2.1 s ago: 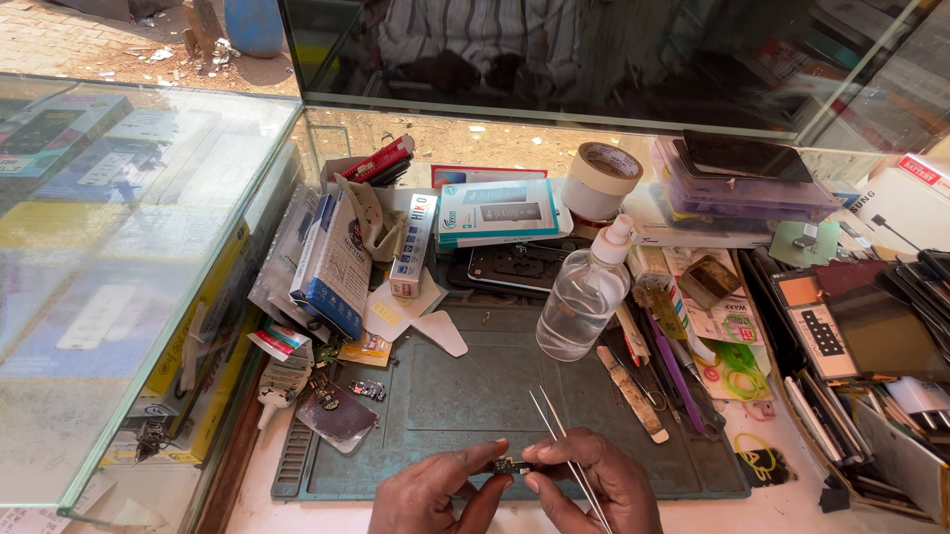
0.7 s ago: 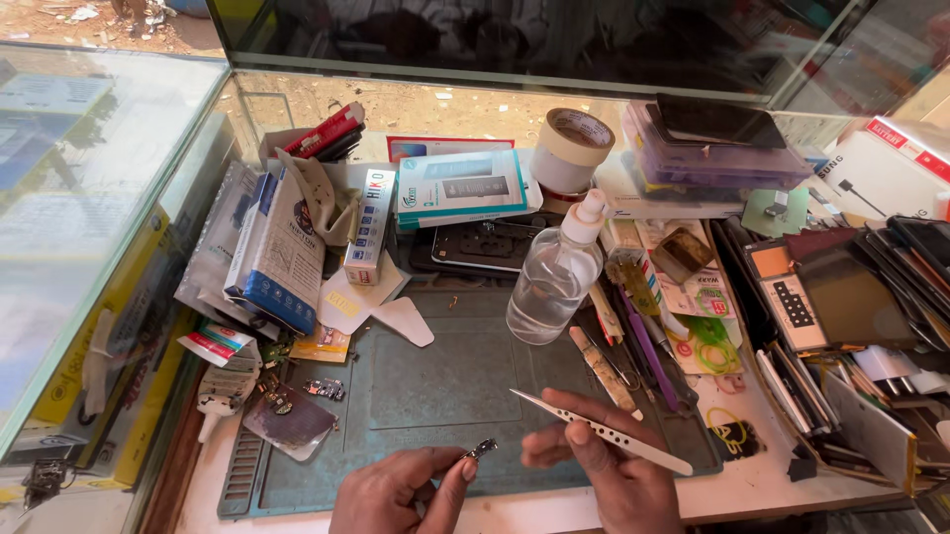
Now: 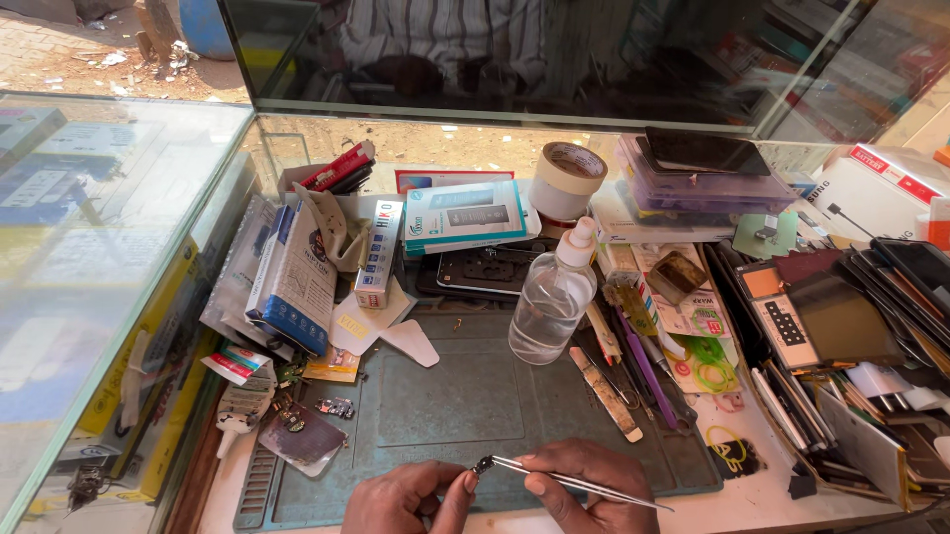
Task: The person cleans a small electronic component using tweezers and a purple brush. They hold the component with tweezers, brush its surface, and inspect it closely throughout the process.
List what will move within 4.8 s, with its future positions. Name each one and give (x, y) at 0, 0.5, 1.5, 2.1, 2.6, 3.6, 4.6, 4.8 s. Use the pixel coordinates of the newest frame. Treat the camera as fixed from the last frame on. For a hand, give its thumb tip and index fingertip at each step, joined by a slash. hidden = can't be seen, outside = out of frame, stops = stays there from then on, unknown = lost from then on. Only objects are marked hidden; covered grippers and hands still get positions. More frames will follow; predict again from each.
metal tweezers: (579, 484) (578, 486) (536, 484) (538, 491) (548, 500) (562, 510) (543, 498) (529, 484)
left hand: (472, 480)/(463, 472) (475, 478)/(464, 470) (483, 482)/(466, 449) (485, 495)/(472, 446) (474, 489)/(469, 450) (473, 491)/(468, 458) (480, 495)/(473, 464) (483, 493)/(481, 467)
right hand: (534, 480)/(533, 462) (534, 483)/(532, 463) (514, 485)/(518, 465) (511, 489)/(516, 468) (514, 497)/(514, 476) (515, 498)/(516, 477) (513, 495)/(524, 474) (519, 487)/(526, 472)

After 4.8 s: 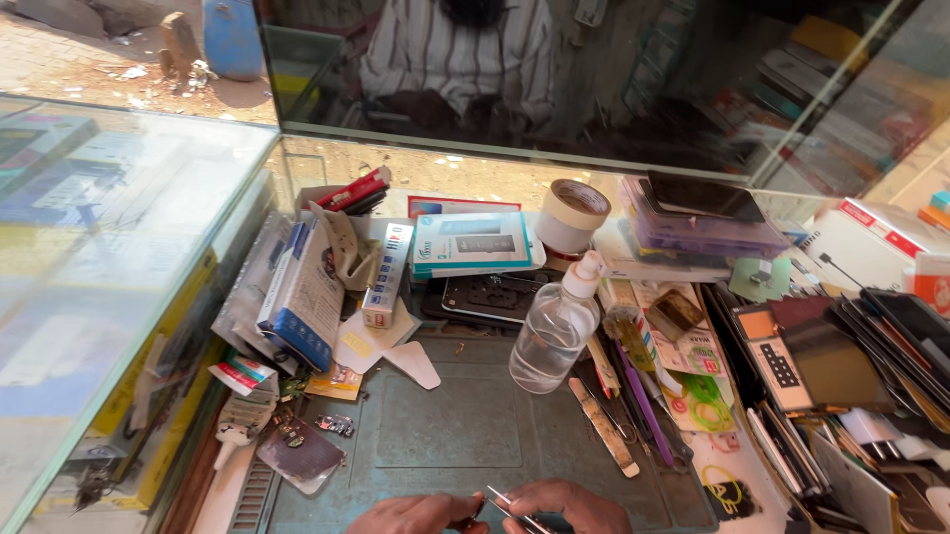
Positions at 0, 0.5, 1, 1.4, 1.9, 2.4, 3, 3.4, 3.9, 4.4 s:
metal tweezers: (522, 516) (539, 526) (509, 520) (511, 525) (485, 494) (488, 496) (488, 514) (506, 523) (507, 525) (521, 523)
left hand: (474, 524)/(473, 497) outside/(477, 495) (483, 526)/(470, 494) (478, 524)/(470, 490) (476, 509)/(474, 484) unknown
right hand: (512, 519)/(520, 503) (516, 524)/(526, 508) (501, 524)/(507, 509) (496, 530)/(497, 510) (509, 532)/(494, 517) (512, 528)/(494, 512) outside/(497, 524) outside/(509, 521) outside/(507, 519) outside/(511, 518)

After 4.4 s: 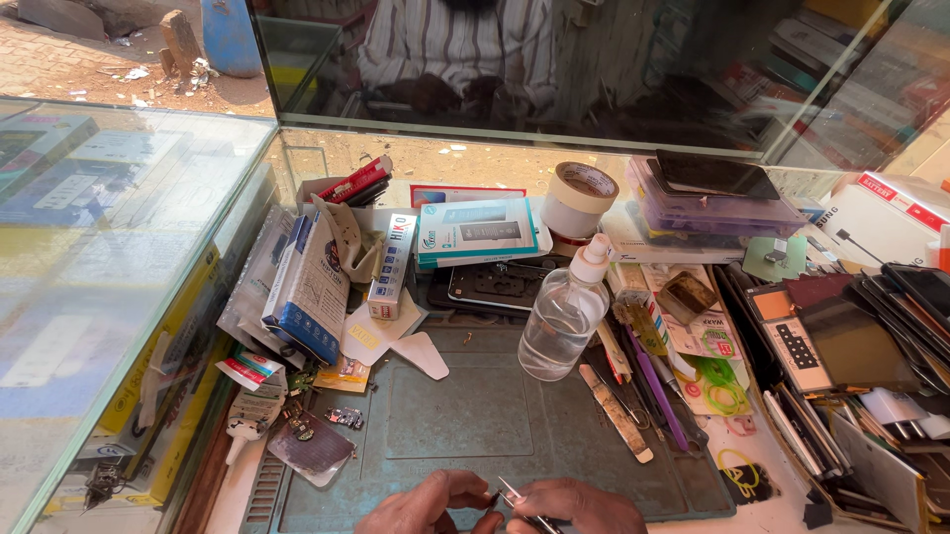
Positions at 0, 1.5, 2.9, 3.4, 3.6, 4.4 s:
small black circuit board: (491, 501) (479, 476) (486, 482) (485, 493) (484, 492) (488, 485)
metal tweezers: (534, 510) (515, 508) (519, 515) (534, 520) (533, 518) (541, 516)
left hand: (495, 518)/(477, 483) (478, 502)/(471, 456) (484, 512)/(488, 461) (489, 517)/(493, 467) (492, 516)/(493, 467) (480, 502)/(481, 469)

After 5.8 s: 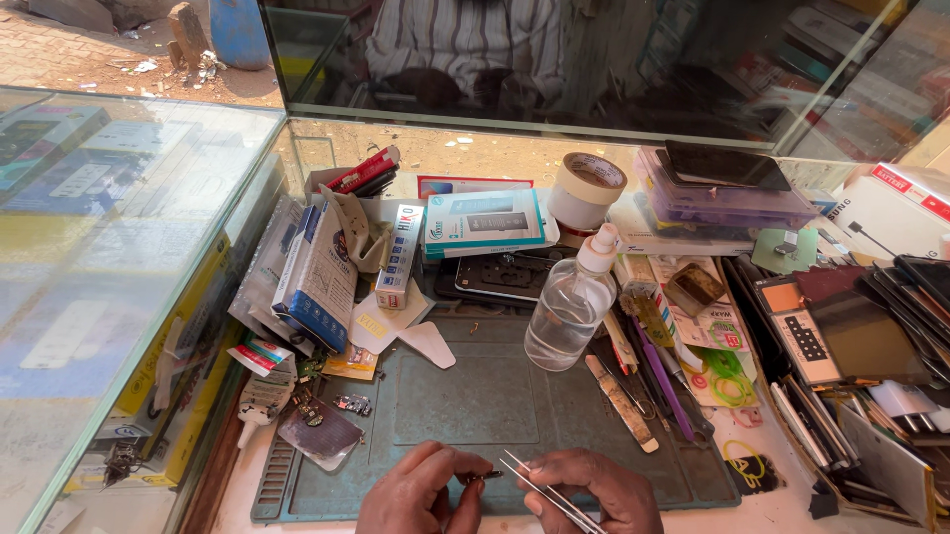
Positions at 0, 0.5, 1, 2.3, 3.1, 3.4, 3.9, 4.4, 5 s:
small black circuit board: (473, 479) (495, 483) (499, 484) stops
metal tweezers: (558, 498) (573, 512) (579, 514) (584, 502) (594, 488) (591, 492) (614, 479) (565, 488) (557, 488)
left hand: (476, 493)/(481, 466) (478, 499)/(480, 479) (480, 501)/(482, 481) (481, 508)/(482, 490) (485, 505)/(483, 491) (484, 505)/(483, 490) (493, 497)/(485, 475) (493, 494)/(486, 467) (498, 506)/(488, 453)
right hand: (531, 499)/(538, 475) (536, 494)/(538, 490) (534, 493)/(540, 491) (534, 495)/(541, 488) (548, 486)/(554, 481) (543, 488)/(550, 484) (577, 464)/(561, 462) (530, 498)/(531, 476) (525, 496)/(531, 473)

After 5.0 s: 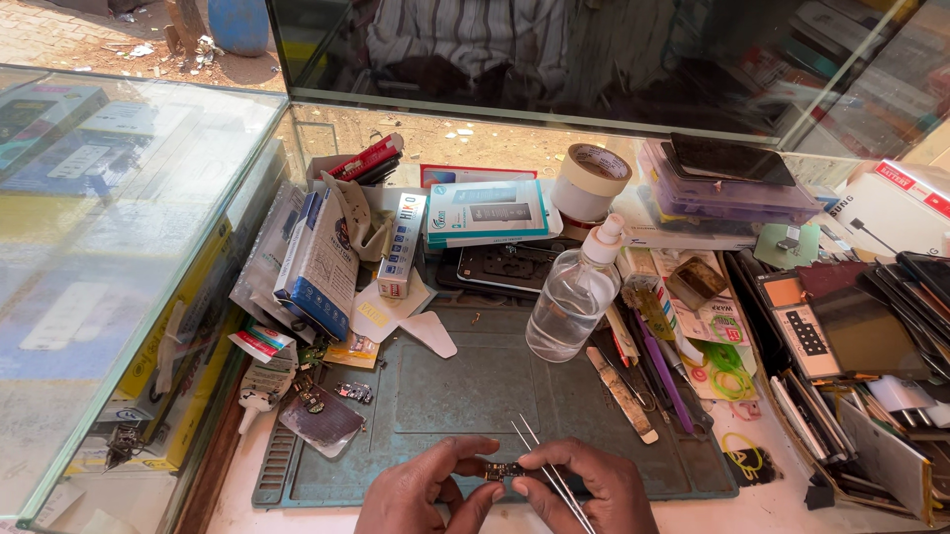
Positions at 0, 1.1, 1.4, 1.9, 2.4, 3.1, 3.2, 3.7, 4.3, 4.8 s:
small black circuit board: (502, 469) (504, 469) (506, 469) (506, 477) (510, 477) (498, 483) (498, 482) (477, 462) (474, 456) (460, 443)
metal tweezers: (555, 478) (556, 478) (559, 481) (558, 489) (562, 483) (553, 485) (553, 486) (564, 447) (576, 404) (576, 404)
clear spray bottle: (574, 300) (574, 300) (574, 300) (574, 300) (574, 300) (574, 300) (574, 300) (574, 300) (574, 300) (596, 327)
left hand: (497, 494)/(487, 442) (488, 479)/(490, 456) (492, 488)/(489, 450) (502, 498)/(499, 461) (497, 499)/(498, 475) (496, 499)/(499, 470) (497, 501)/(500, 469) (481, 476)/(484, 449) (473, 469)/(484, 441) (464, 453)/(471, 420)
right hand: (523, 485)/(530, 463) (527, 480)/(530, 465) (528, 488)/(535, 469) (536, 496)/(539, 483) (530, 488)/(538, 478) (523, 493)/(530, 477) (523, 492)/(530, 477) (550, 447)/(555, 433) (579, 357)/(626, 296) (560, 346)/(667, 235)

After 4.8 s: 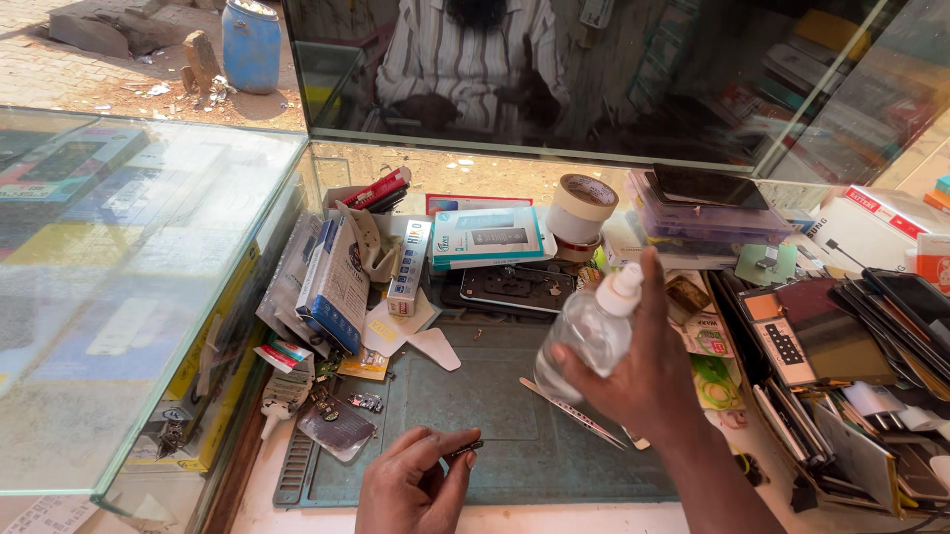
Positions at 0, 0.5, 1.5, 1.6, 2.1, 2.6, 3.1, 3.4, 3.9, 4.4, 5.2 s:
small black circuit board: (465, 449) (490, 443) (499, 445) (499, 444) (460, 431) (473, 444) (480, 444) (488, 453) (484, 460) stops
clear spray bottle: (588, 338) (548, 489) (543, 489) (541, 488) (555, 314) stops
purple toothbrush: (647, 374) (647, 374) (647, 374) (647, 374) (647, 374) (647, 374) (660, 332) (574, 429) (527, 466) (534, 458) (552, 445)
left hand: (468, 459)/(474, 428) (496, 445)/(502, 406) (507, 449)/(508, 424) (502, 451)/(506, 420) (471, 439)/(472, 415) (478, 454)/(482, 425) (485, 457)/(488, 431) (489, 465)/(492, 438) (485, 463)/(481, 443) (486, 468)/(484, 443) (487, 470)/(489, 449)
right hand: (555, 356)/(646, 253) (532, 497)/(540, 399) (527, 490)/(530, 417) (528, 485)/(530, 406) (522, 312)/(602, 208) (622, 330)/(621, 311) (659, 366)/(669, 340) (603, 457)/(592, 425) (545, 485)/(548, 463) (551, 481)/(550, 461) (554, 478)/(555, 460)

